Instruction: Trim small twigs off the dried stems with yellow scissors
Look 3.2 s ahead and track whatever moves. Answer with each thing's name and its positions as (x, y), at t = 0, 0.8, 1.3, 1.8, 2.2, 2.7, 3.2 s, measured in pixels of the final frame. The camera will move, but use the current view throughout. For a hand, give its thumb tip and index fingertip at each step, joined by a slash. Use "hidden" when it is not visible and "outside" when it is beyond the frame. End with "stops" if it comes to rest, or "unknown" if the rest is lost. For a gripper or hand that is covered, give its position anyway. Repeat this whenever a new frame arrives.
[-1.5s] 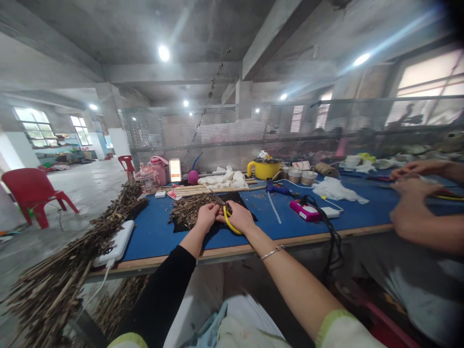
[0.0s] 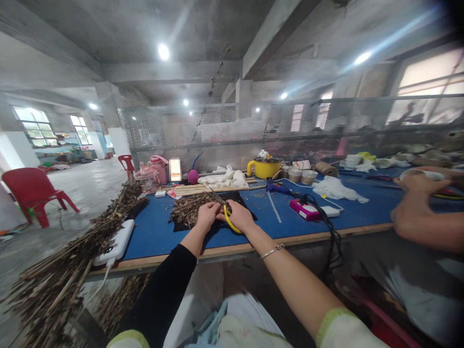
left hand: (221, 204)/(222, 207) (217, 204)/(220, 206) (218, 203)/(220, 205) (218, 204)/(219, 206) (216, 203)/(217, 205) (216, 204)/(219, 209) (218, 203)/(217, 199)

